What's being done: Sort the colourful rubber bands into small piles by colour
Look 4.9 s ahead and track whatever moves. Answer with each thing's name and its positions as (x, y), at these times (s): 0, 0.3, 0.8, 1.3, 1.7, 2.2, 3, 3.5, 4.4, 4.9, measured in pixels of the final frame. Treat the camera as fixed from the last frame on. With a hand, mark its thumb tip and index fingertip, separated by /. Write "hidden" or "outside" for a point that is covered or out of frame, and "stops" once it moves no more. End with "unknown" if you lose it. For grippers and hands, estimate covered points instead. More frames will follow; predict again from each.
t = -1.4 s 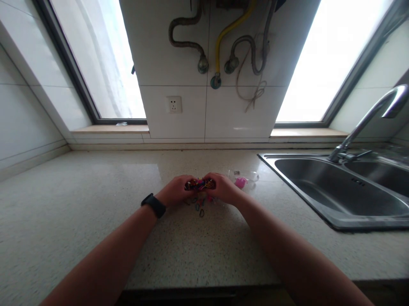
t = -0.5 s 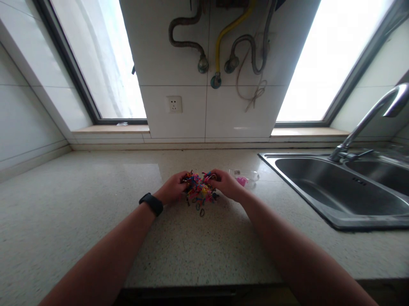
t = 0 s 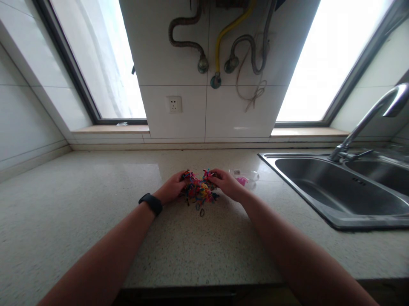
left hand: (194, 179)/(196, 178) (193, 177)/(194, 176) (193, 177)/(194, 177) (192, 174)/(196, 178) (194, 178)/(196, 176) (194, 182)/(196, 178) (196, 185)/(200, 184) (192, 184)/(199, 178) (192, 184)/(194, 178) (174, 199)/(175, 186)
right hand: (207, 178)/(206, 177) (208, 176)/(207, 178) (209, 174)/(208, 177) (209, 173)/(205, 177) (208, 175)/(204, 176) (206, 177)/(202, 177) (208, 175)/(201, 179) (211, 178)/(205, 177) (218, 183)/(217, 186) (237, 220)/(235, 211)

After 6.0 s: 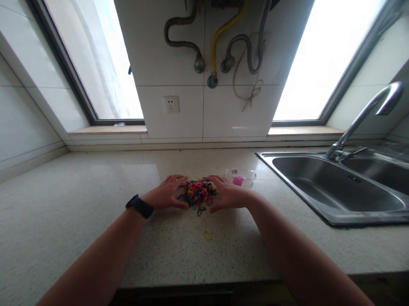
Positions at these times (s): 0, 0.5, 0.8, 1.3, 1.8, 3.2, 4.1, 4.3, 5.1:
left hand: (187, 209)/(190, 179) (190, 218)/(196, 180) (191, 225)/(195, 178) (198, 234)/(202, 178) (205, 219)/(205, 178) (190, 214)/(193, 179) (189, 214)/(197, 183) (186, 213)/(191, 179) (195, 211)/(193, 179)
right hand: (212, 211)/(205, 179) (208, 227)/(197, 179) (208, 231)/(196, 180) (206, 220)/(200, 176) (206, 217)/(202, 177) (199, 228)/(193, 177) (190, 213)/(186, 180) (193, 208)/(189, 178) (198, 211)/(200, 177)

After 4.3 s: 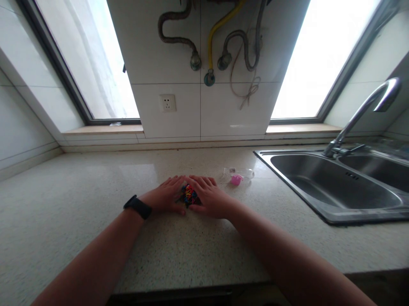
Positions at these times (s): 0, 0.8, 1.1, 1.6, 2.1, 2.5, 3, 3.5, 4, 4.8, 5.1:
pile of colourful rubber bands: (189, 196) (194, 193) (194, 193) (194, 193) (194, 193) (194, 193) (195, 191) (195, 188) (196, 185) stops
left hand: (183, 214)/(188, 179) (192, 211)/(191, 178) (190, 213)/(192, 177) (191, 211)/(193, 178) (185, 212)/(188, 176) (184, 213)/(187, 179) (193, 211)/(195, 178) (196, 204)/(195, 179) (197, 198)/(199, 182) (195, 192)/(196, 185) (194, 191)/(194, 186)
right hand: (190, 208)/(186, 178) (195, 212)/(198, 176) (196, 211)/(196, 173) (194, 212)/(192, 176) (202, 211)/(201, 172) (203, 211)/(201, 178) (196, 207)/(195, 180) (197, 201)/(195, 180) (198, 196)/(194, 181) (199, 193)/(198, 183) (200, 192)/(199, 183)

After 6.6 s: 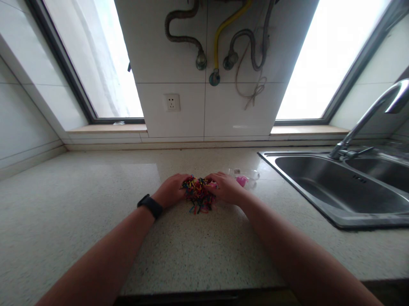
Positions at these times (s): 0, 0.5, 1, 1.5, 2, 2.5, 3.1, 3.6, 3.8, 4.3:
left hand: (188, 189)/(194, 182) (186, 189)/(195, 179) (187, 182)/(195, 178) (187, 182)/(196, 178) (186, 183)/(195, 181) (186, 182)/(195, 178) (193, 187)/(197, 180) (198, 200)/(201, 187) (198, 196)/(201, 190) (196, 189)/(199, 186)
right hand: (205, 187)/(205, 181) (206, 189)/(205, 177) (208, 186)/(204, 178) (210, 184)/(210, 181) (210, 185)/(209, 183) (214, 183)/(211, 182) (209, 183)/(208, 177) (205, 200)/(200, 183) (205, 196)/(202, 186) (206, 188)/(206, 184)

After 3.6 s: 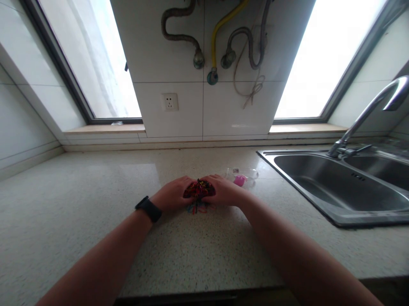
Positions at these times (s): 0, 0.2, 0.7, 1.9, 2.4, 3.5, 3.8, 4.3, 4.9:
left hand: (197, 200)/(200, 187) (197, 196)/(200, 190) (195, 189)/(197, 186) (193, 181)/(196, 180) (188, 185)/(196, 176) (197, 198)/(202, 183) (199, 209)/(201, 184) (197, 199)/(200, 188) (193, 189)/(199, 183)
right hand: (204, 200)/(199, 183) (204, 196)/(200, 186) (205, 188)/(204, 183) (206, 178)/(204, 178) (208, 178)/(203, 171) (205, 191)/(198, 180) (203, 207)/(200, 183) (205, 199)/(201, 189) (205, 189)/(202, 183)

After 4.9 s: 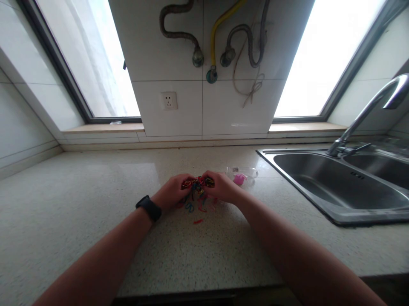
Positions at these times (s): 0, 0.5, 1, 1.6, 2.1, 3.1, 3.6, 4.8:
pile of colourful rubber bands: (198, 184) (198, 187) (198, 188) (199, 190) (199, 190) (200, 190) (201, 192) (201, 193)
left hand: (192, 188)/(198, 182) (192, 182)/(197, 178) (191, 181)/(196, 179) (191, 180)/(194, 181) (190, 177)/(191, 182) (189, 183)/(195, 174) (193, 184)/(197, 174) (193, 184)/(196, 182)
right hand: (204, 188)/(202, 182) (203, 179)/(201, 177) (204, 175)/(207, 180) (204, 173)/(209, 180) (206, 170)/(211, 180) (206, 172)/(201, 171) (207, 169)/(201, 173) (207, 174)/(205, 175)

